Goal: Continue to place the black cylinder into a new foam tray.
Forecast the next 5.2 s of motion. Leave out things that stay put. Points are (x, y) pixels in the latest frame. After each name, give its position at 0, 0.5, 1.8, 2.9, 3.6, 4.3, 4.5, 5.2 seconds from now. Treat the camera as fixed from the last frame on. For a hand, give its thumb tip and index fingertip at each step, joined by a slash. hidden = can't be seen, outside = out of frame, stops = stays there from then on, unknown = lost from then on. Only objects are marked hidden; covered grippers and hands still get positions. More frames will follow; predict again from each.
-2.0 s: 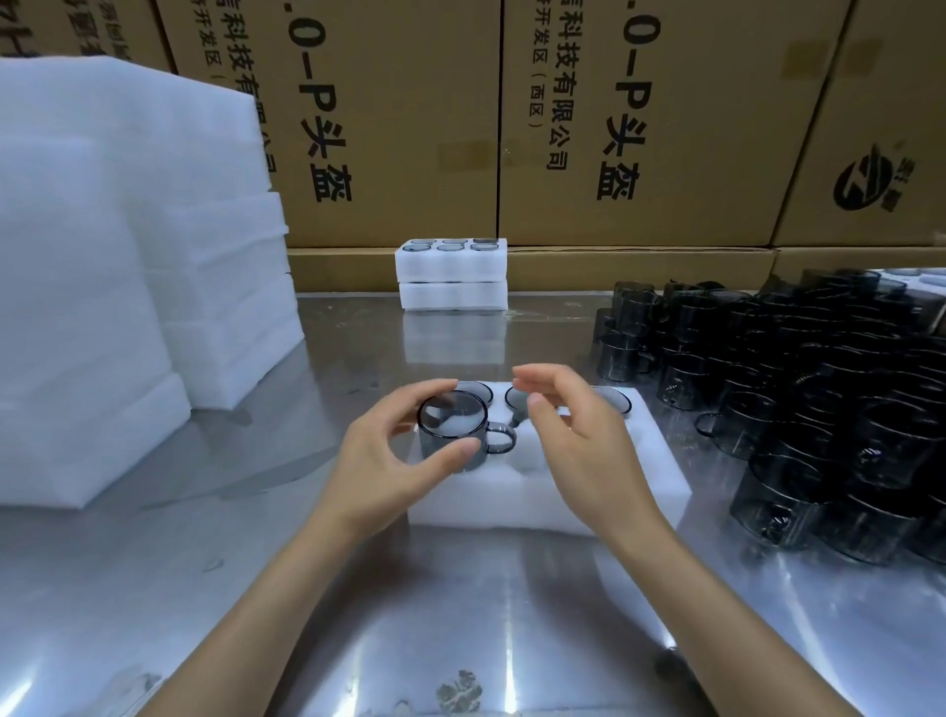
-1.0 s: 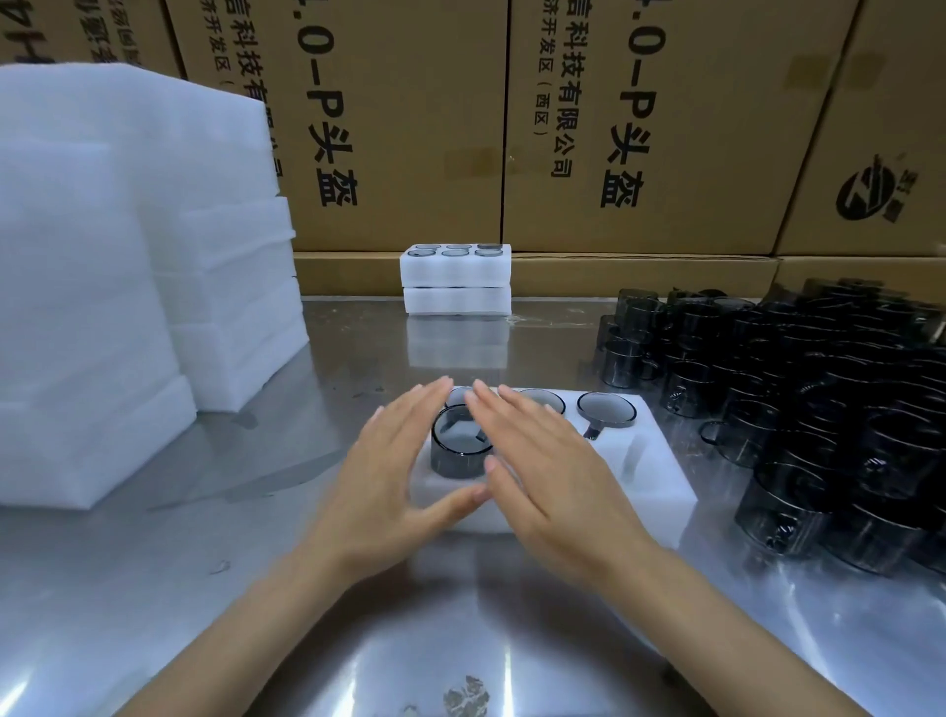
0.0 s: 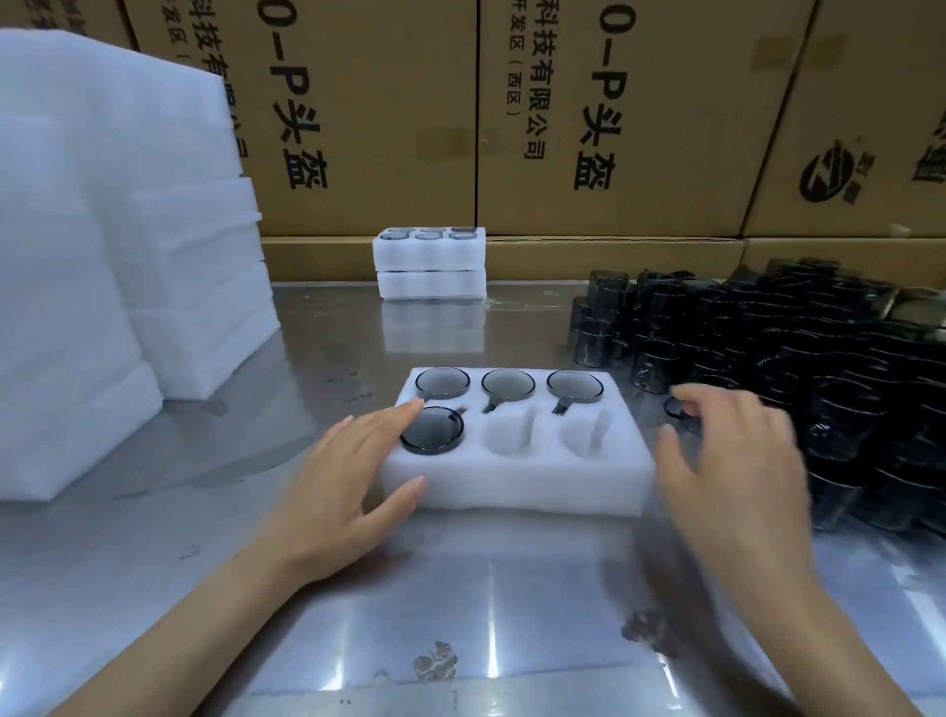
smoky black glass mug: (728, 461) (725, 451) (513, 413) (510, 435) (527, 430) stops
smoky black glass mug: (843, 418) (843, 418) (843, 418) (843, 418) (728, 404) (598, 389) (573, 385) (588, 404)
left hand: (423, 478)/(427, 398) (402, 452)/(404, 390) (546, 444)/(506, 401) (500, 509)/(495, 416) (487, 482)/(494, 440) (530, 433)/(521, 370) (562, 407)/(569, 360) (617, 435)/(569, 393)
right hand: (669, 434)/(681, 400) (709, 456)/(708, 425) (586, 409)/(541, 375) (523, 461)/(504, 396) (780, 412)/(784, 367) (583, 415)/(555, 411) (579, 402)/(545, 415) (598, 396)/(583, 394)

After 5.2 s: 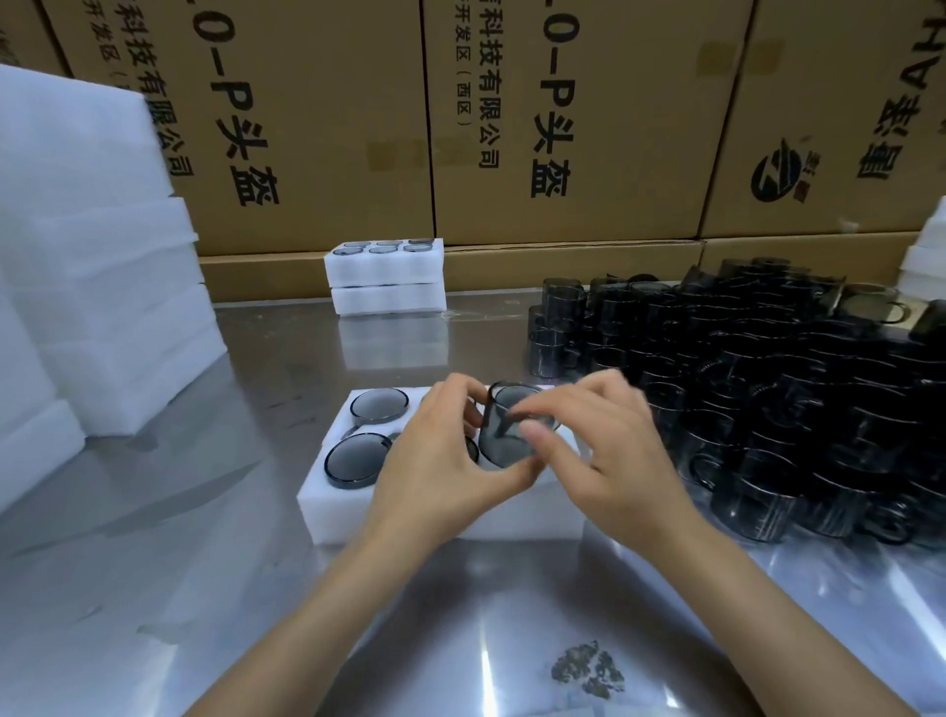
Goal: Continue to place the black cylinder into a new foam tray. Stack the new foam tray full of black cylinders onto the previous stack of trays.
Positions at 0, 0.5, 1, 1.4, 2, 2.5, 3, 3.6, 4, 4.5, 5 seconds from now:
white foam tray: (446, 467) (446, 467) (446, 467) (446, 467) (446, 467) (446, 467) (443, 467) (400, 382) (384, 309) (362, 206) (373, 223)
smoky black glass mug: (359, 460) (359, 460) (359, 460) (359, 460) (359, 460) (359, 460) (359, 460) (323, 360) (320, 293) (313, 188) (330, 207)
smoky black glass mug: (448, 459) (448, 459) (448, 459) (448, 459) (448, 459) (448, 459) (448, 459) (394, 361) (380, 292) (361, 190) (372, 208)
smoky black glass mug: (514, 426) (522, 448) (525, 445) (524, 443) (529, 453) (532, 462) (526, 455) (468, 363) (445, 292) (409, 193) (410, 206)
left hand: (546, 457)/(499, 414) (560, 496)/(531, 386) (542, 511)/(520, 389) (535, 464)/(513, 385) (543, 507)/(524, 410) (543, 544)/(525, 435) (362, 435)/(356, 411) (307, 368)/(325, 359) (283, 343)/(294, 337) (303, 346)/(316, 334) (311, 347)/(321, 335)
right hand: (523, 418)/(512, 415) (526, 454)/(535, 462) (600, 398)/(564, 376) (577, 434)/(549, 397) (555, 472)/(528, 401) (544, 480)/(518, 421) (551, 459)/(547, 481) (465, 370)/(481, 381) (440, 298)/(452, 308) (403, 193)/(419, 209) (409, 203)/(429, 221)

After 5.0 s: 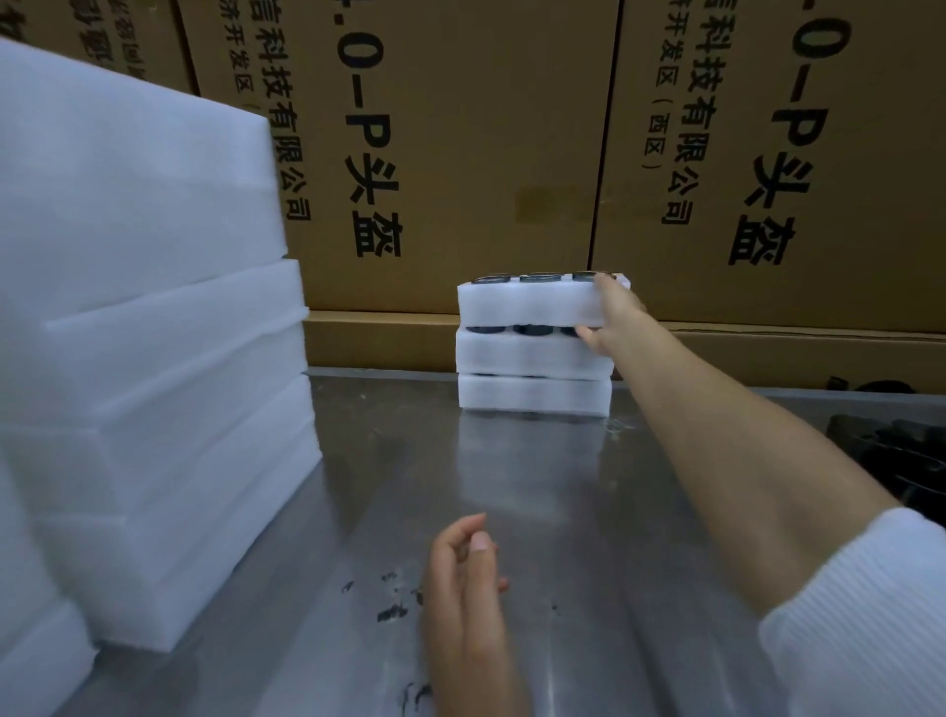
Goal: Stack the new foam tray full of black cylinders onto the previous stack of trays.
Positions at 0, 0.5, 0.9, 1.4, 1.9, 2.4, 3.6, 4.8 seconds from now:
left hand: (462, 525)/(479, 503) (476, 528)/(497, 507) (478, 529)/(498, 505) (500, 525)/(512, 514) (483, 528)/(507, 522) outside unknown
right hand: (589, 273)/(606, 295) (586, 292)/(602, 302) (594, 293)/(631, 307) (599, 352)/(619, 370) (611, 533)/(589, 546) outside outside outside

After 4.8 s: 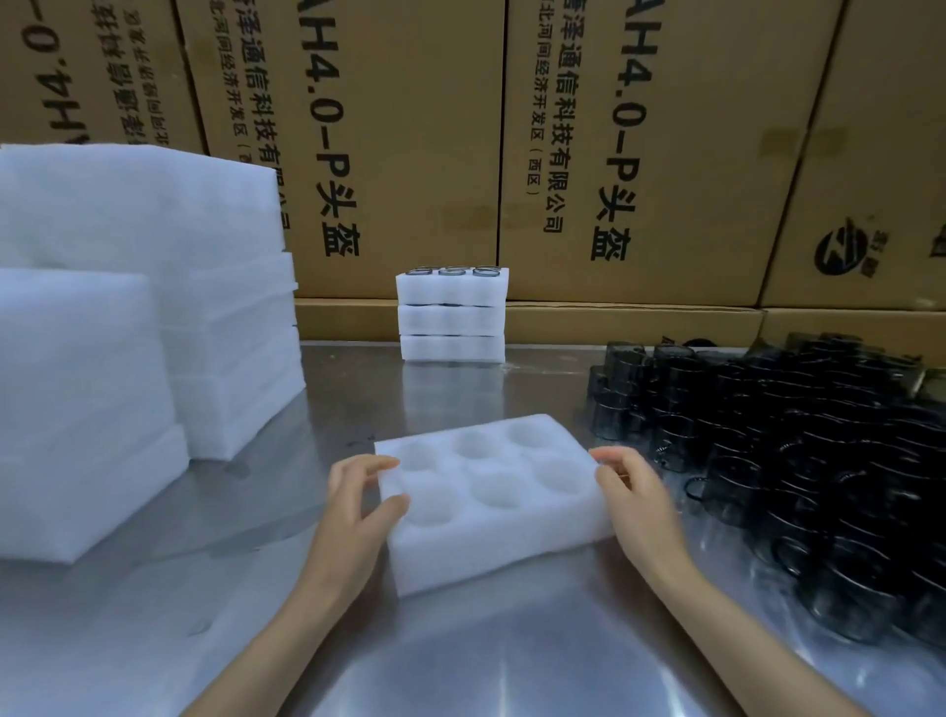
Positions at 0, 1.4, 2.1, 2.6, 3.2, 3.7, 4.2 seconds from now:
white foam tray: (495, 498) (504, 506) (554, 482) (544, 481) (550, 489) stops
smoky black glass mug: (680, 441) (644, 435) (484, 429) (486, 437) (486, 435) (480, 444) (480, 444)
left hand: (404, 498)/(408, 467) (405, 485)/(402, 430) (465, 466)/(469, 419) (465, 463)/(469, 417) (463, 463)/(488, 433) (454, 482)/(489, 454) (449, 468)/(482, 463)
right hand: (600, 469)/(585, 454) (643, 433)/(643, 443) (486, 424)/(479, 428) (529, 367)/(507, 352) (506, 452)/(492, 434) (652, 432)/(663, 424) (595, 385)/(602, 394)

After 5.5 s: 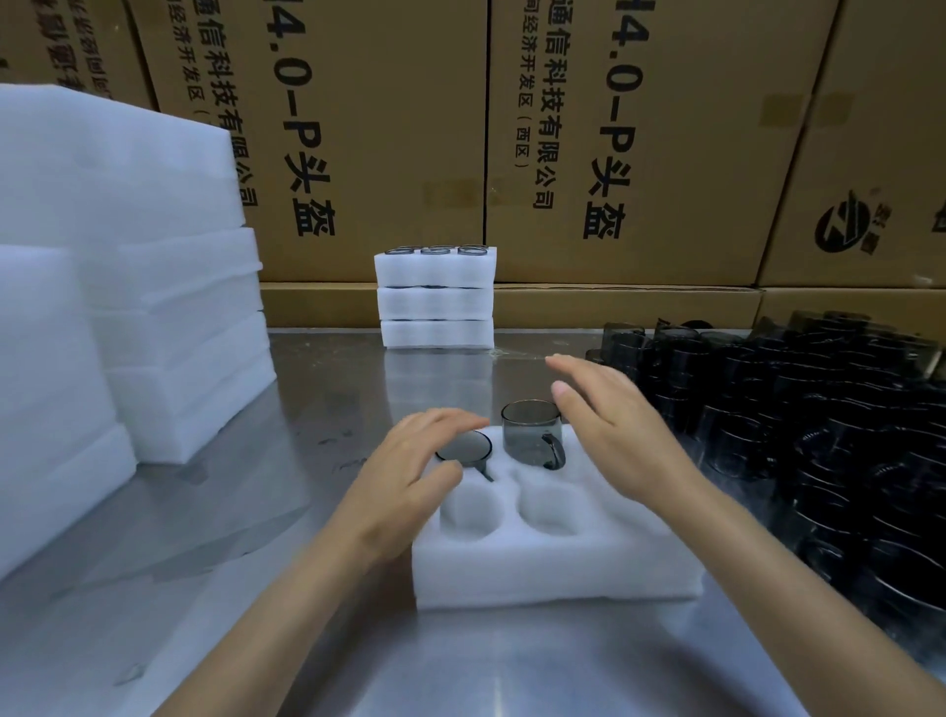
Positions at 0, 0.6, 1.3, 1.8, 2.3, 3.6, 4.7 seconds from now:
smoky black glass mug: (532, 433) (537, 439) (546, 459) stops
smoky black glass mug: hidden hidden hidden (678, 432) (669, 407) (596, 460) (596, 460)
left hand: (455, 462)/(496, 422) (509, 483)/(546, 414) (457, 464)/(490, 438) (431, 504)/(483, 473) (414, 499)/(468, 479) (547, 480)/(594, 413) (555, 488)/(583, 466)
right hand: (556, 384)/(543, 352) (550, 446)/(526, 401) (627, 399)/(629, 373) (676, 436)/(683, 403) (624, 401)/(654, 361) (641, 392)/(600, 374) (771, 413)/(827, 403)

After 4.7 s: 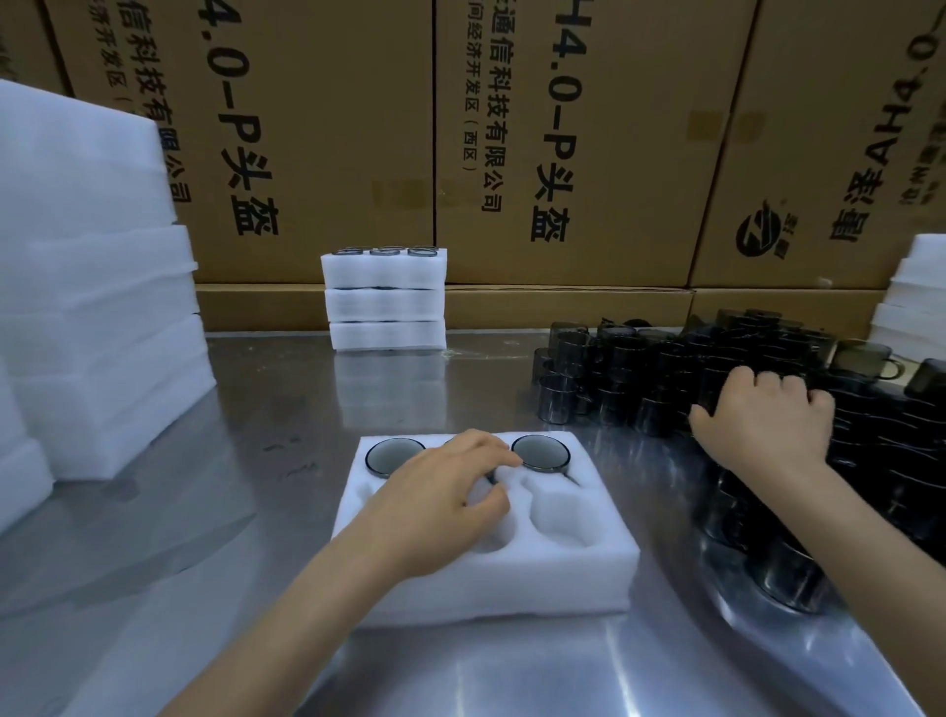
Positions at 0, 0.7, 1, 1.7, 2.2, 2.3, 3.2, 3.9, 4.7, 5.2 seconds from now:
smoky black glass mug: (746, 414) (511, 464) (524, 468) (574, 497) (568, 491) (568, 492) (563, 503) stops
smoky black glass mug: (794, 563) (794, 563) (794, 563) (794, 563) (794, 563) (794, 563) (794, 563) (660, 502) (541, 480) (488, 485)
left hand: (503, 480)/(530, 458) (539, 498)/(532, 447) (527, 468)/(519, 416) (517, 450)/(533, 428) (518, 467)/(531, 450) (525, 476)/(535, 457) (540, 567)/(540, 513) (540, 554)/(511, 524) (500, 518)/(483, 403) (508, 541)/(471, 395)
right hand: (697, 402)/(743, 391) (468, 464)/(482, 433) (518, 466)/(514, 412) (544, 498)/(563, 454) (527, 518)/(556, 460) (527, 519)/(547, 452) (621, 481)/(613, 451) (648, 516)/(632, 478) (556, 514)/(513, 451) (472, 512)/(473, 437)

